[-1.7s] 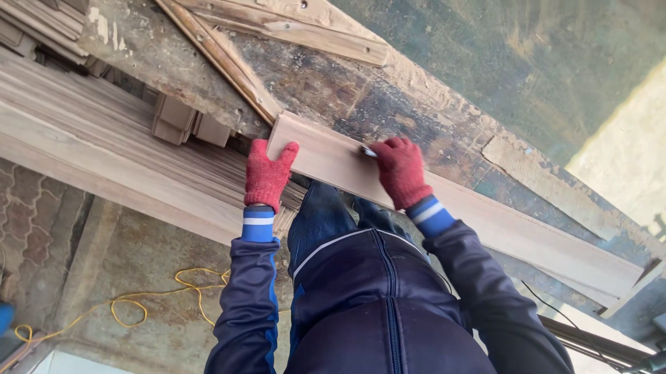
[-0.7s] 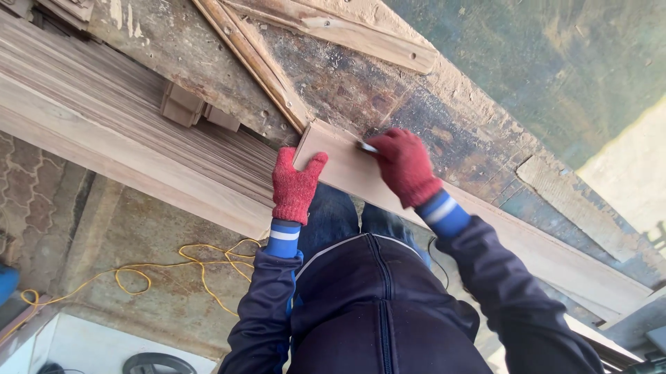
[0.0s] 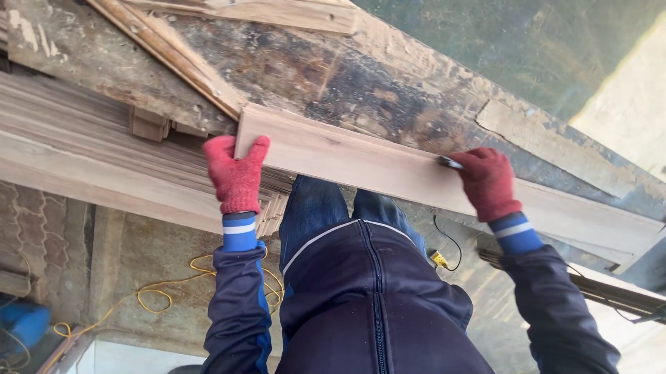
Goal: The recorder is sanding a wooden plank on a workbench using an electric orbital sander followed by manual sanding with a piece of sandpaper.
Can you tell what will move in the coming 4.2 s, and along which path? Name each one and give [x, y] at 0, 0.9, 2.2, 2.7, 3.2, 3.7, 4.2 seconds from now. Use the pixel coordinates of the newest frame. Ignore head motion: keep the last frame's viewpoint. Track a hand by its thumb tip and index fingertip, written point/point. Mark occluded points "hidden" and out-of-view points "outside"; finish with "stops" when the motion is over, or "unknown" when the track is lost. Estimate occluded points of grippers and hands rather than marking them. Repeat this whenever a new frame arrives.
long pale wooden plank: [447, 185] [466, 184] [487, 191] [498, 193] [503, 198] [489, 192] [457, 181]
small folded piece of sandpaper: [451, 163] [480, 168] [535, 186] [614, 200] [630, 209] [629, 207] [544, 187]
left hand: [265, 135]/[231, 134] [380, 132]/[351, 102] [479, 167]/[480, 142] [508, 174]/[501, 151] [507, 175]/[506, 153] [501, 171]/[495, 148] [482, 166]/[470, 142]
right hand: [454, 163]/[445, 157] [484, 165]/[484, 166] [543, 185]/[540, 187] [610, 198]/[613, 196] [636, 209]/[631, 203] [638, 208]/[630, 202] [547, 190]/[550, 185]

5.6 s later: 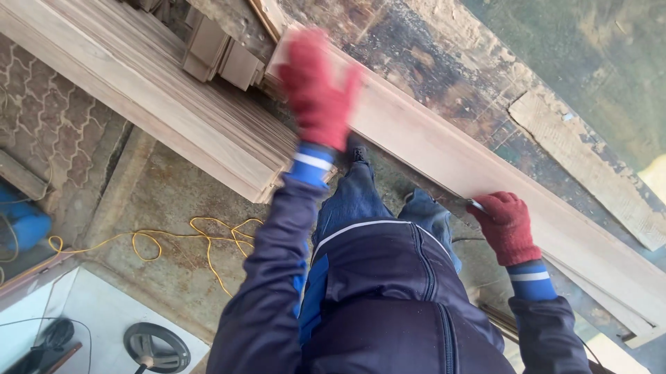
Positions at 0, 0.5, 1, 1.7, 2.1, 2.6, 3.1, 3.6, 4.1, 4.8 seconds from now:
long pale wooden plank: [463, 171] [452, 162] [439, 137] [453, 149] [462, 168] [455, 148] [494, 180] [506, 192] [512, 200] [509, 201]
small folded piece of sandpaper: [473, 205] [388, 148] [292, 80] [385, 142] [403, 162] [481, 209] [564, 260] [620, 296] [627, 306] [661, 315]
left hand: [357, 73]/[314, 39] [292, 46]/[273, 72] [284, 39]/[268, 60] [286, 40]/[272, 59] [282, 46]/[263, 55] [499, 143]/[497, 106] [519, 154]/[519, 120] [514, 157]/[528, 129] [521, 163]/[530, 135] [521, 168]/[523, 137]
right hand: [469, 211]/[472, 203] [383, 152]/[386, 147] [293, 81]/[304, 82] [383, 143]/[388, 141] [408, 167]/[414, 164] [480, 212]/[486, 211] [558, 259]/[562, 255] [614, 295]/[617, 292] [626, 306]/[628, 301] [663, 320]/outside

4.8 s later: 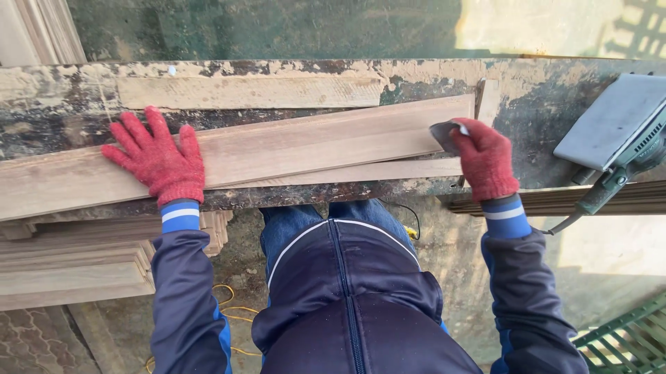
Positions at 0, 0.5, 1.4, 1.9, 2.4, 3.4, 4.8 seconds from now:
long pale wooden plank: [229, 156] [209, 157] [207, 154] [207, 155] [211, 151] [207, 156] [196, 154]
small folded piece of sandpaper: [447, 135] [401, 139] [378, 108] [377, 105] [331, 115] [400, 111] [229, 143]
left hand: [190, 127]/[150, 108] [192, 128]/[155, 110] [194, 152]/[173, 115] [193, 149]/[175, 113] [194, 146]/[175, 110] [197, 151]/[179, 114] [192, 146]/[169, 108]
right hand: [455, 138]/[454, 121] [396, 142]/[401, 148] [367, 130]/[375, 114] [364, 123]/[369, 109] [328, 138]/[324, 116] [376, 126]/[383, 115] [238, 169]/[238, 137]

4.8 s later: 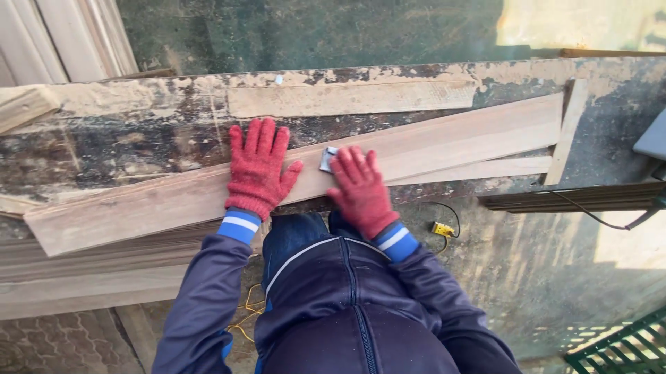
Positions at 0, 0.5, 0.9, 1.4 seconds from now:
long pale wooden plank: [307, 171] [283, 181] [264, 173] [247, 177]
small folded piece of sandpaper: [330, 159] [346, 144] [360, 131] [346, 135]
left hand: [301, 163]/[286, 129] [287, 157]/[273, 126] [131, 173]/[93, 159] [131, 174]/[94, 157]
right hand: [337, 183]/[340, 153] [285, 208]/[289, 170] [332, 171]/[346, 136] [321, 168]/[333, 134]

